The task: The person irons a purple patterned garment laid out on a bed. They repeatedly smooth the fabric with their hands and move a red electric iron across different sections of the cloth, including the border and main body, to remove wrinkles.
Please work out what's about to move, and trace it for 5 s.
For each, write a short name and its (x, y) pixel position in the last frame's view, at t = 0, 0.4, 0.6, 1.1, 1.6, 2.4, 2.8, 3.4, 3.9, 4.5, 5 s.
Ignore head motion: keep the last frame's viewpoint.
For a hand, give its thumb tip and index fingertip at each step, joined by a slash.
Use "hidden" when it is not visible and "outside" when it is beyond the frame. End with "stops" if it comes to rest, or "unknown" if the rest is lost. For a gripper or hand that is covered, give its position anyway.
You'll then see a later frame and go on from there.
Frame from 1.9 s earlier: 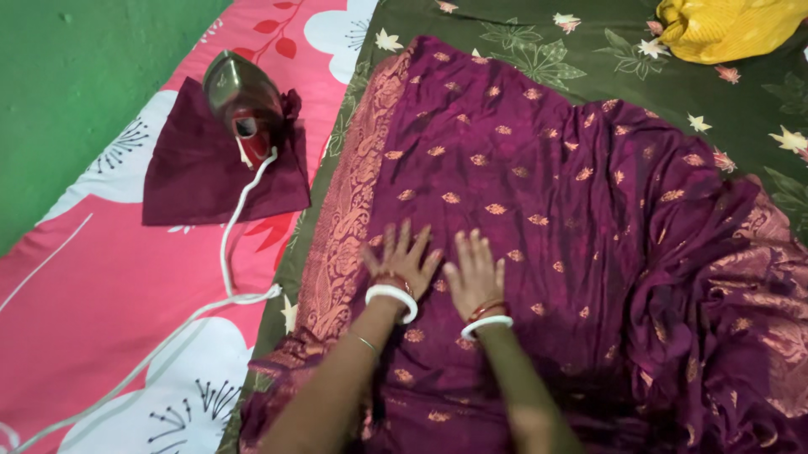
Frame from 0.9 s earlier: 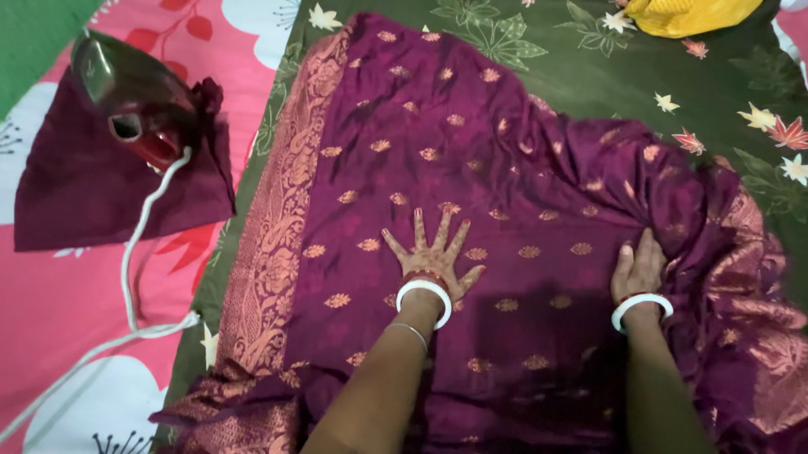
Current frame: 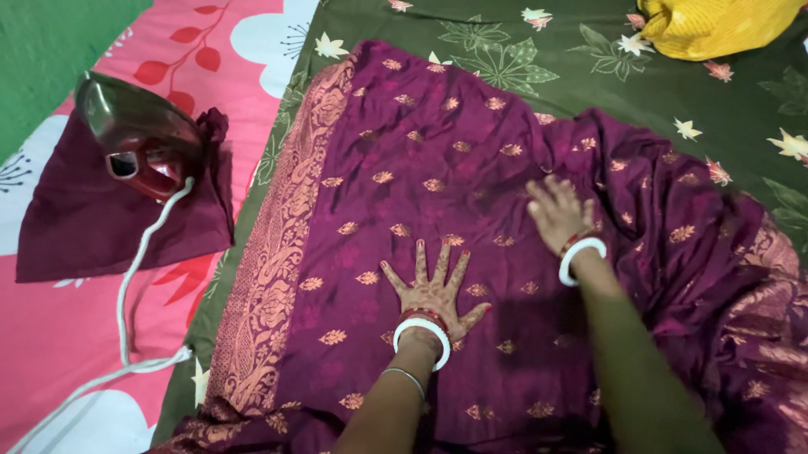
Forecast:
red electric iron: (141, 136) (141, 136) (141, 136) (141, 136) (141, 136) (141, 136) (141, 136) (145, 157) (341, 198) (389, 364) (363, 302)
purple patterned sari: (492, 259) (493, 256) (495, 255) (489, 260) (490, 270) (471, 292) (474, 258) stops
left hand: (488, 309)/(465, 252) (487, 310)/(465, 252) (486, 311)/(465, 255) (486, 311)/(463, 256) (453, 295)/(434, 248) (319, 337)/(305, 291) (310, 344)/(299, 297) (314, 351)/(314, 320) (333, 353)/(353, 330) (293, 249)/(271, 208) (296, 217)/(262, 189)
right hand: (531, 207)/(531, 186) (485, 224)/(485, 196) (507, 215)/(524, 187) (576, 282)/(614, 264) (569, 308)/(618, 290) (483, 321)/(521, 296) (230, 263)/(252, 221) (159, 201)/(160, 166) (358, 219)/(365, 182) (407, 313)/(403, 328) (380, 247)/(377, 268)

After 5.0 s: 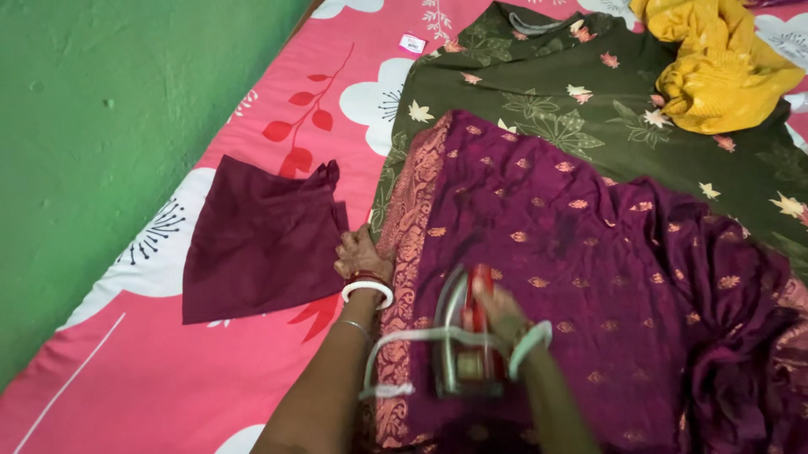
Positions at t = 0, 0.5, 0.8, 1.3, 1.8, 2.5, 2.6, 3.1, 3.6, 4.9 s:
red electric iron: (468, 332) (453, 274) (433, 371) (420, 253) (422, 391) (543, 346) (553, 308) (594, 389) (597, 301) (661, 408)
left hand: (393, 252)/(362, 225) (400, 221)/(388, 211) (406, 226)/(389, 211) (388, 185)/(383, 183) (389, 235)/(410, 227) (483, 274)/(465, 245) (495, 290)/(471, 251) (500, 300)/(480, 251) (525, 333)/(507, 258) (563, 352)/(542, 270)
right hand: (483, 281)/(471, 301) (466, 216)/(453, 249) (443, 315)/(434, 354) (432, 199)/(424, 223) (422, 348)/(415, 368) (549, 296)/(542, 312) (559, 260)/(552, 277) (601, 346)/(592, 368) (609, 253)/(603, 272) (679, 360)/(667, 378)

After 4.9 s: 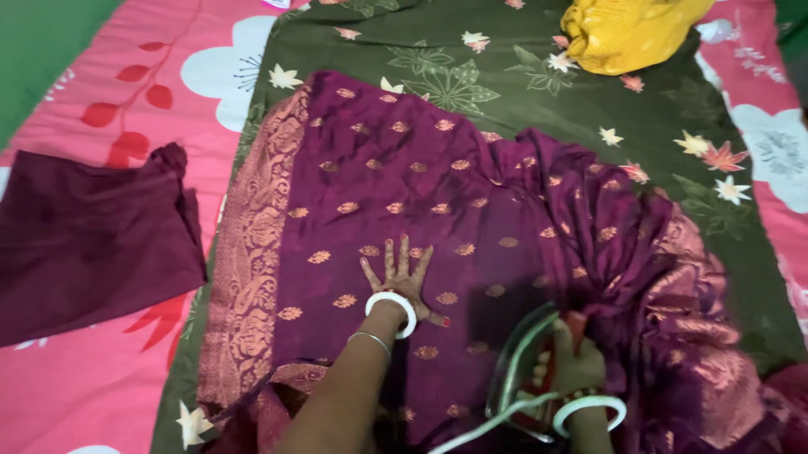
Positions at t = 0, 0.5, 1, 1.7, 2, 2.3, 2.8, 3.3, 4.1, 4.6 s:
red electric iron: (538, 372) (554, 244) (496, 314) (452, 353) (453, 258) (436, 262) (410, 310) (385, 350) (348, 276) (317, 291)
left hand: (447, 329)/(427, 246) (449, 334)/(430, 248) (440, 337)/(426, 251) (379, 267)/(359, 233) (367, 271)/(345, 235) (368, 274)/(347, 237) (313, 290)/(294, 254) (305, 287)/(291, 252) (261, 304)/(255, 271) (255, 301)/(247, 265)
right hand: (558, 321)/(551, 339) (574, 190)/(564, 213) (515, 260)/(505, 289) (455, 306)/(452, 329) (465, 205)/(458, 229) (441, 206)/(442, 232) (418, 257)/(412, 284) (390, 295)/(386, 330) (335, 220)/(343, 244) (317, 236)/(319, 265)

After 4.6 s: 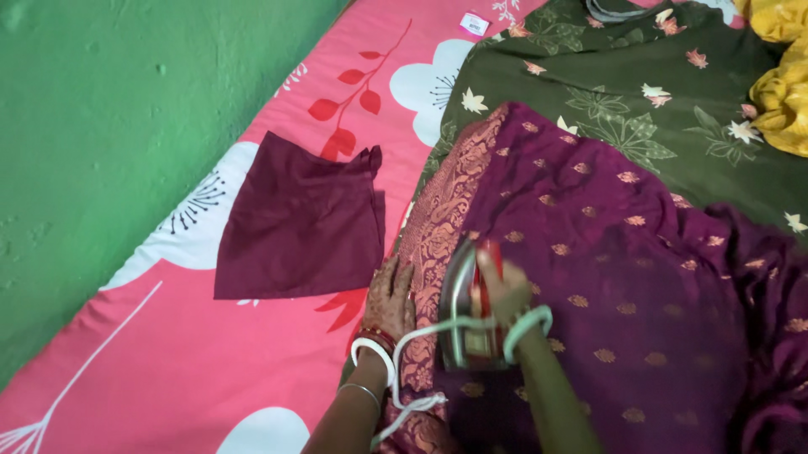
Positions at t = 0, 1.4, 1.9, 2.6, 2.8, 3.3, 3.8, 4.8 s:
red electric iron: (475, 305) (430, 321) (418, 278) (494, 399) (551, 332) (586, 404) (620, 342) (673, 405)
left hand: (405, 298)/(406, 264) (397, 254)/(390, 213) (364, 220)/(354, 181) (444, 312)/(436, 273) (441, 316)/(435, 270) (544, 325)/(532, 271) (532, 352)/(522, 276) (568, 377)/(569, 287)
right hand: (487, 254)/(479, 280) (419, 259)/(419, 292) (421, 218)/(418, 248) (508, 342)/(493, 380) (568, 278)/(559, 301) (610, 358)/(591, 381) (642, 291)/(631, 313) (721, 356)/(718, 384)

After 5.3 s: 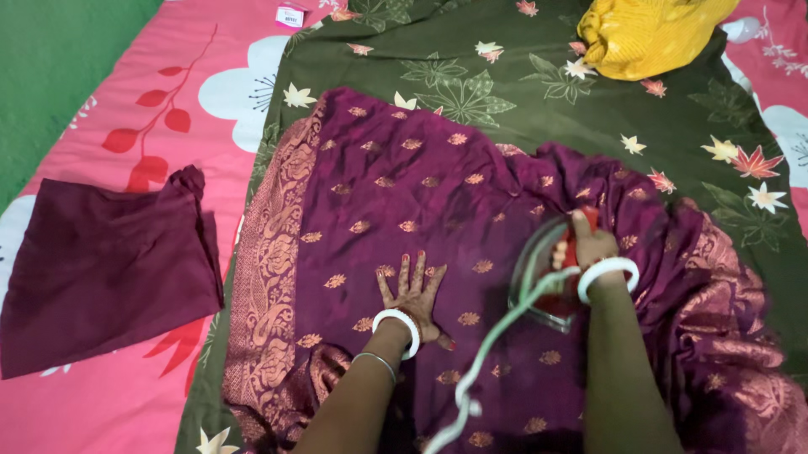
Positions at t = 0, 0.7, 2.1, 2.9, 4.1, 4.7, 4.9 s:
red electric iron: (553, 270) (470, 306) (402, 369) (208, 235) (129, 235) stops
left hand: (452, 352)/(440, 264) (400, 313)/(370, 245) (321, 253)/(326, 240) (343, 291)/(306, 212) (356, 311)/(327, 275) (293, 272)/(259, 267) (281, 267)/(265, 262)
right hand: (577, 213)/(566, 236) (483, 258)/(476, 281) (401, 318)/(403, 345) (212, 268)/(217, 255) (421, 295)/(445, 264) (572, 275)/(577, 264) (573, 288)/(576, 279)

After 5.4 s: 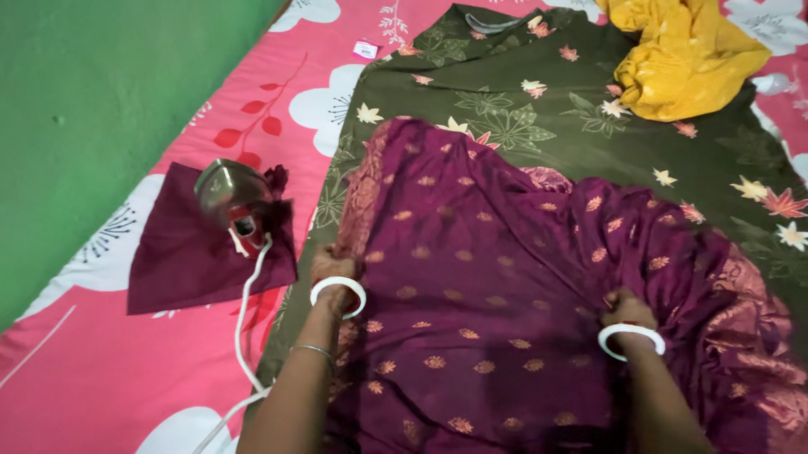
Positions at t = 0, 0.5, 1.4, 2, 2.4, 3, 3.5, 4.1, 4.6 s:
purple patterned sari: (524, 296) (519, 307) (524, 299) (515, 281) (503, 277) (488, 281) (475, 231) (498, 252) (490, 247)
left hand: (351, 261)/(334, 247) (359, 312)/(346, 307) (433, 293)/(420, 260) (418, 263)/(405, 231) (418, 263)/(403, 227) (417, 264)/(403, 240) (423, 261)/(412, 225) stops
right hand: (608, 315)/(613, 301) (588, 341)/(595, 338) (439, 299)/(458, 265) (526, 271)/(555, 257) (473, 222)/(468, 208) (440, 218)/(438, 176) (438, 112)/(448, 80) (563, 197)/(586, 179) (535, 167)/(568, 141)

